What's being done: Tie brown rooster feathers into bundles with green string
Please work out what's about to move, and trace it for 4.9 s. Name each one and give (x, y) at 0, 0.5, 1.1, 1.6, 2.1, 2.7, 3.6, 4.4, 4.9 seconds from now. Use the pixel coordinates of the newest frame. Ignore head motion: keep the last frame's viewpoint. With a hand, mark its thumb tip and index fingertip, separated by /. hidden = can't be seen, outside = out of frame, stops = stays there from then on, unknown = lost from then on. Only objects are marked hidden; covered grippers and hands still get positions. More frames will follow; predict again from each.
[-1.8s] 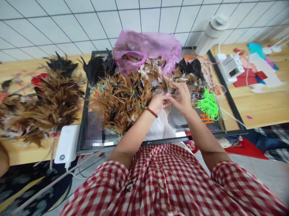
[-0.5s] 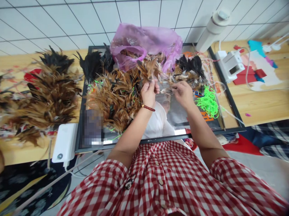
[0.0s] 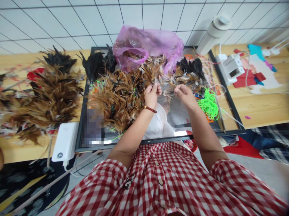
small bunch of brown feathers: (152, 76) (153, 75) (156, 76) (163, 80) (172, 84) (166, 83) (158, 83) (154, 80) (151, 78)
left hand: (158, 79)/(159, 85) (157, 83)/(159, 86) (161, 86)/(163, 88) (166, 90)/(167, 92) (173, 93)/(172, 97) (169, 91)/(170, 92) (164, 89)/(164, 90) (160, 89)/(162, 91) (156, 87)/(157, 90)
right hand: (174, 90)/(174, 92) (173, 99)/(172, 100) (174, 87)/(174, 90) (167, 94)/(165, 93) (171, 93)/(171, 97) (172, 91)/(173, 90) (170, 93)/(169, 94) (217, 142)/(217, 150) (203, 142)/(201, 148)

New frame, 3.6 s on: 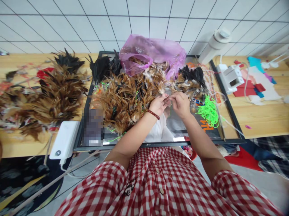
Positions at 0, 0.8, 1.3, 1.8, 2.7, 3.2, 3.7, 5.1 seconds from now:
small bunch of brown feathers: (160, 88) (157, 85) (154, 83) (155, 84) (156, 85) (167, 90) (156, 84) (157, 86)
left hand: (165, 94)/(165, 95) (162, 94)/(163, 96) (158, 92)/(159, 95) (159, 92)/(158, 96) (160, 94)/(162, 96) (166, 98)/(168, 100) (158, 92)/(159, 93) (161, 94)/(163, 95)
right hand: (171, 98)/(170, 99) (217, 151)/(217, 159) (202, 150)/(200, 156) unknown

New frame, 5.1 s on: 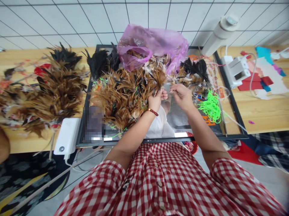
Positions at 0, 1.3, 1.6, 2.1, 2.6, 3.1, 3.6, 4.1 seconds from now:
small bunch of brown feathers: (158, 80) (157, 80) (154, 80) (162, 83) (155, 81) (155, 82) (162, 84) (150, 84)
left hand: (162, 89)/(164, 91) (162, 90)/(164, 91) (161, 87)/(162, 90) (167, 93)/(168, 95) (160, 89)/(162, 90) (161, 89)/(163, 90) (167, 92)/(167, 95) (157, 87)/(159, 88)
right hand: (172, 91)/(168, 93) (174, 78)/(173, 79) (171, 78)/(171, 79) (162, 89)/(166, 90) (172, 85)/(170, 85) (169, 86)/(172, 87) (165, 89)/(167, 90) (168, 88)/(167, 90)

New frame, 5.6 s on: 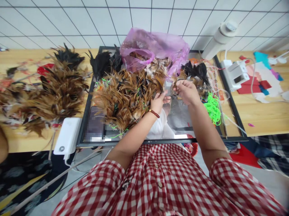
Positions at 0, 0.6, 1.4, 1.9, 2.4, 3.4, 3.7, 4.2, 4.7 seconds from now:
small bunch of brown feathers: (158, 85) (158, 85) (166, 87) (159, 85) (159, 85) (165, 89) (161, 88) (158, 86) (154, 87)
left hand: (165, 92)/(166, 92) (167, 93)/(168, 95) (170, 97)/(171, 99) (165, 94)/(168, 95) (165, 94)/(167, 95) (171, 97)/(172, 101) (167, 95)/(170, 97) (166, 93)/(168, 95) (161, 92)/(164, 93)
right hand: (174, 82)/(177, 86) (172, 89)/(175, 92) (167, 93)/(170, 96) (174, 91)/(175, 90) (175, 89)/(173, 90) (175, 91)/(172, 92) (178, 77)/(175, 77) (179, 78)/(179, 78) (174, 81)/(172, 80)

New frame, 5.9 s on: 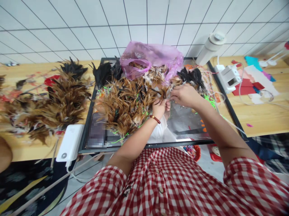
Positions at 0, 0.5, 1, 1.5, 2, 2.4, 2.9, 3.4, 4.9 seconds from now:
small bunch of brown feathers: (162, 91) (163, 91) (158, 91) (163, 92) (155, 92) (158, 92) (161, 93) (148, 90) (161, 91)
left hand: (166, 98)/(168, 101) (167, 100)/(169, 102) (166, 97)/(168, 100) (170, 100)/(172, 103) (163, 98)/(166, 100) (164, 98)/(167, 100) (165, 99)/(168, 101) (155, 90)/(157, 95) (165, 98)/(165, 102)
right hand: (172, 96)/(172, 97) (174, 97)/(173, 99) (170, 95)/(173, 96) (168, 98)/(170, 101) (165, 86)/(165, 85) (174, 94)/(169, 98) (173, 92)/(168, 94) (166, 95)/(163, 95) (175, 94)/(169, 94)

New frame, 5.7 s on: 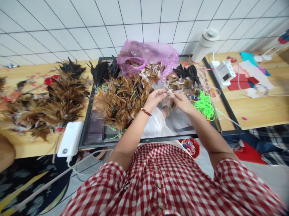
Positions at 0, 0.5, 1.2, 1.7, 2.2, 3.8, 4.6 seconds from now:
small bunch of brown feathers: (170, 96) (174, 107) (167, 99) (172, 101) (168, 96) (169, 104) (173, 100)
left hand: (169, 94)/(166, 93) (173, 98)/(171, 101) (167, 96)/(166, 100) (172, 99)/(172, 104) (168, 96)/(169, 100) (171, 92)/(173, 97) (163, 86)/(160, 87)
right hand: (168, 96)/(169, 100) (166, 100)/(169, 101) (167, 96)/(165, 94) (172, 91)/(175, 94) (189, 82)/(190, 82) (172, 97)/(173, 97) (180, 90)/(181, 91)

